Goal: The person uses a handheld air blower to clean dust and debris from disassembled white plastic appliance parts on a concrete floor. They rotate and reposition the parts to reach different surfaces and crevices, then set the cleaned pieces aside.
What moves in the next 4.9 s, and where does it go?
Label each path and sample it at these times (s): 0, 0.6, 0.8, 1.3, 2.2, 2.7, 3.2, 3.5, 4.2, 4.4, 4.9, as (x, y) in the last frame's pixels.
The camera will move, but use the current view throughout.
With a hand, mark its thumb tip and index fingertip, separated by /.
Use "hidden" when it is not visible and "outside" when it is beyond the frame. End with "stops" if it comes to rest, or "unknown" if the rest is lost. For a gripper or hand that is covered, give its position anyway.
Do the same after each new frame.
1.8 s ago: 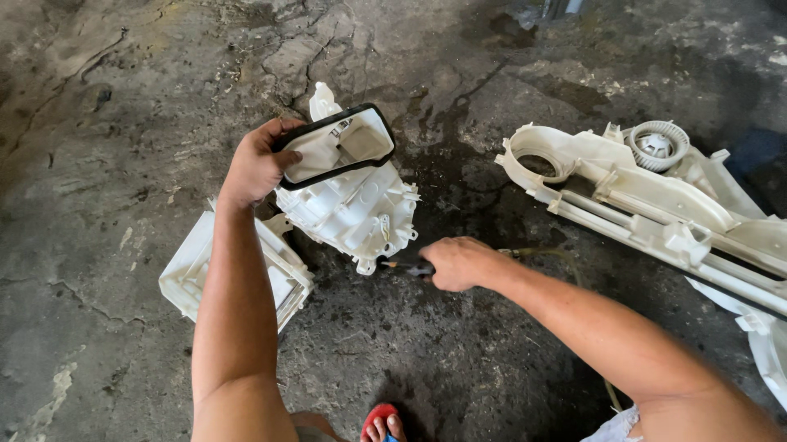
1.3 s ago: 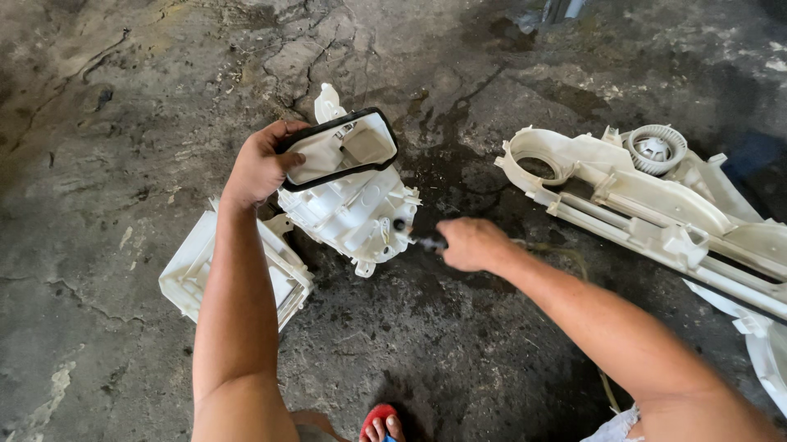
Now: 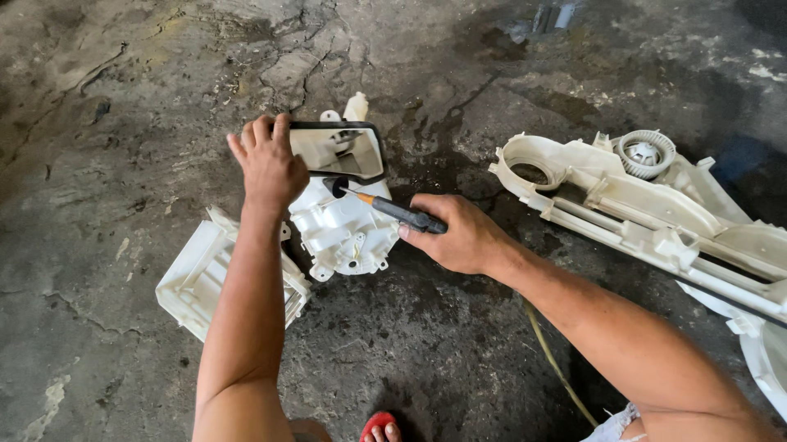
white plastic blower housing with black motor: (338, 196) (348, 217) (352, 217) (351, 215) (344, 218) (361, 222) (364, 224) (355, 227) (336, 231) stops
gray air blow gun with orange tip and hose: (400, 212) (438, 202) (433, 198) (453, 206) (436, 209) (448, 207) (436, 200) (437, 210) (434, 220) (436, 226) (437, 208)
left hand: (289, 154)/(285, 109) (307, 138)/(297, 137) (318, 139)/(309, 136) (323, 139)/(297, 102) (313, 146)/(297, 111) (365, 156)/(373, 116) (354, 161)/(367, 124) (345, 169)/(360, 132) (314, 175)/(319, 136) (308, 175)/(313, 136) (314, 177)/(321, 139)
right hand: (403, 230)/(424, 236) (427, 220)/(471, 225) (423, 217)/(465, 228) (448, 226)/(481, 233) (431, 229)/(458, 239) (443, 226)/(462, 231) (432, 221)/(458, 232) (431, 227)/(461, 235) (431, 237)/(455, 239) (434, 242)/(461, 244) (429, 222)/(455, 222)

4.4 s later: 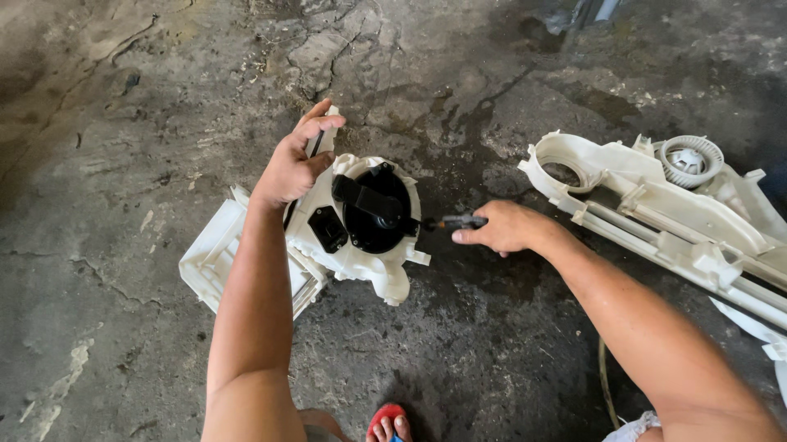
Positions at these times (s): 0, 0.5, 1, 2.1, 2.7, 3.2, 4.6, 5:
gray air blow gun with orange tip and hose: (459, 222) (461, 204) (455, 193) (436, 224) (431, 233) (420, 239) (452, 204) (447, 206)
left hand: (334, 161)/(342, 122) (340, 164)/(350, 125) (354, 164)/(366, 127) (358, 166)/(373, 128) (359, 165)/(374, 127) (364, 168)/(378, 131) (348, 167)/(363, 124) (356, 169)/(377, 129)
right hand: (456, 239)/(483, 243) (452, 218)/(479, 220) (447, 209)/(477, 221) (433, 242)/(458, 247) (427, 252)/(458, 253) (420, 262)/(449, 264) (441, 218)/(475, 225) (435, 220)/(468, 229)

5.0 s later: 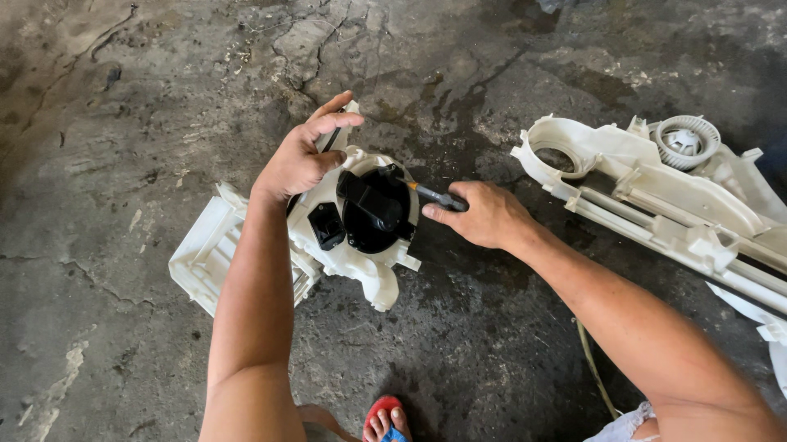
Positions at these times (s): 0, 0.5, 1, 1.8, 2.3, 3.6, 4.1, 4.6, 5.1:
gray air blow gun with orange tip and hose: (438, 196) (453, 218) (449, 221) (440, 249) (445, 223) (429, 212) (462, 215) (457, 245) (433, 237)
left hand: (344, 162)/(363, 120) (333, 161)/(346, 116) (335, 161)/(351, 116) (328, 159)/(343, 111) (332, 160)/(346, 113) (333, 162)/(348, 115) (323, 155)/(331, 109) (333, 153)/(343, 107) (361, 153)/(378, 108)
right hand: (426, 211)/(461, 219) (448, 235)/(477, 236) (449, 238)/(472, 232) (444, 265)/(467, 259) (446, 243)/(468, 238) (429, 233)/(456, 234) (460, 232)/(484, 231) (463, 265)/(481, 265) (439, 263)/(465, 263)

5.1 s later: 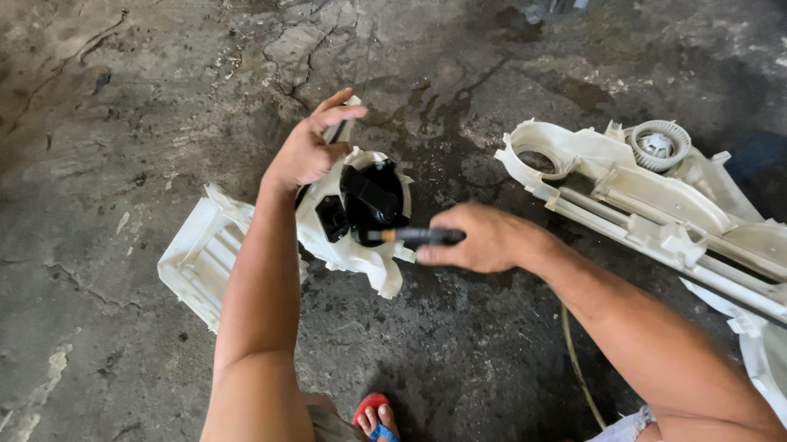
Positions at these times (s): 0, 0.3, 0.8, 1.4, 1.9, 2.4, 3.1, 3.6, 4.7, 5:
white plastic blower housing with black motor: (352, 214) (357, 216) (355, 216) (357, 216) (366, 197) (366, 195) (336, 185) (335, 186) (369, 180) (373, 181)
gray air blow gun with orange tip and hose: (418, 236) (462, 166) (449, 165) (439, 168) (446, 169) (427, 165) (443, 162) (428, 179) (408, 193) (423, 171)
left hand: (349, 155)/(365, 111) (370, 160)/(385, 111) (362, 162)/(381, 114) (374, 160)/(383, 115) (359, 104)/(327, 97) (350, 99)/(333, 111) (258, 104)/(256, 123) (249, 106)/(247, 135) (353, 106)/(331, 127) (354, 99)/(335, 129)
right hand: (424, 260)/(450, 261) (453, 190)/(483, 199) (435, 184)/(467, 192) (427, 187)/(458, 197) (435, 189)/(463, 189) (417, 184)/(451, 192) (433, 179)/(466, 182) (420, 195)/(453, 198) (401, 214)/(425, 211) (419, 195)/(440, 202)

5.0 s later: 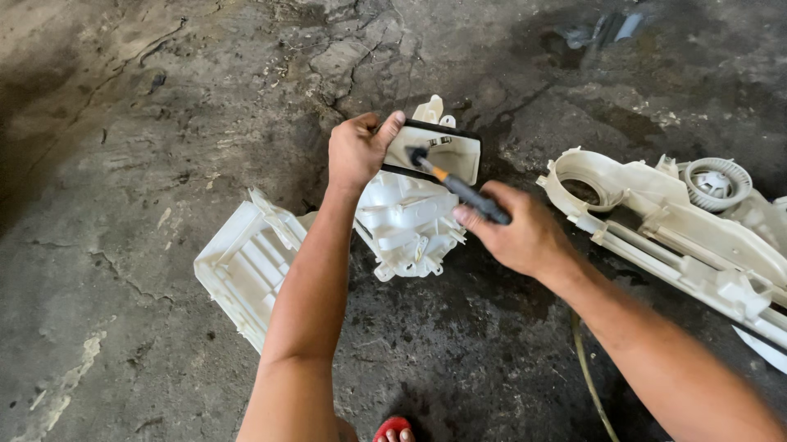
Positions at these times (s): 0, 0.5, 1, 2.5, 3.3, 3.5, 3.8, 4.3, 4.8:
white plastic blower housing with black motor: (413, 199) (403, 198) (405, 204) (370, 211) (383, 221) (386, 221) (389, 225) (390, 229) (387, 234)
gray air blow gun with orange tip and hose: (467, 194) (470, 184) (443, 200) (498, 212) (478, 233) (498, 222) (488, 231) (490, 226) (487, 219)
left hand: (402, 116)/(379, 145) (353, 110)/(354, 141) (378, 116)/(369, 147) (278, 119)/(296, 141) (345, 117)/(347, 141) (356, 118)/(357, 141) (366, 124)/(366, 147) (362, 128)/(361, 150) (360, 133)/(358, 156)
right hand: (462, 217)/(482, 227) (457, 203)/(493, 219) (436, 222)/(451, 220) (488, 234)/(521, 238) (474, 255)/(488, 255) (494, 243)/(515, 253) (485, 254)/(509, 263) (485, 242)/(508, 249) (485, 237)/(503, 241)

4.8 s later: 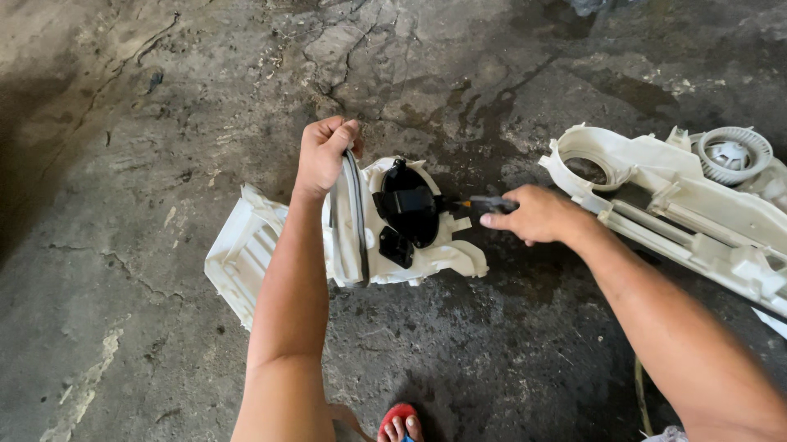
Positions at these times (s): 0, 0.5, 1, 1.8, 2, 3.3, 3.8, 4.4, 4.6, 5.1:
white plastic blower housing with black motor: (386, 223) (381, 229) (381, 229) (382, 230) (380, 229) (394, 223) (401, 210) (414, 211) stops
gray air blow gun with orange tip and hose: (488, 204) (481, 208) (481, 193) (470, 213) (475, 219) (518, 212) (487, 206) (478, 218) stops
left hand: (352, 123)/(352, 146) (347, 129)/(341, 151) (348, 132)/(344, 152) (352, 133)/(348, 153) (350, 131)/(348, 149) (385, 115)/(382, 136) (398, 92)/(393, 120) (407, 93)/(399, 120) stops
right hand: (486, 223)/(506, 225) (476, 224)/(502, 233) (474, 210)/(496, 220) (467, 232)/(490, 240) (471, 239)/(494, 246) (518, 241)/(519, 243) (479, 231)/(514, 233) (471, 239)/(510, 243) (471, 240)/(510, 241) (471, 243)/(496, 235)

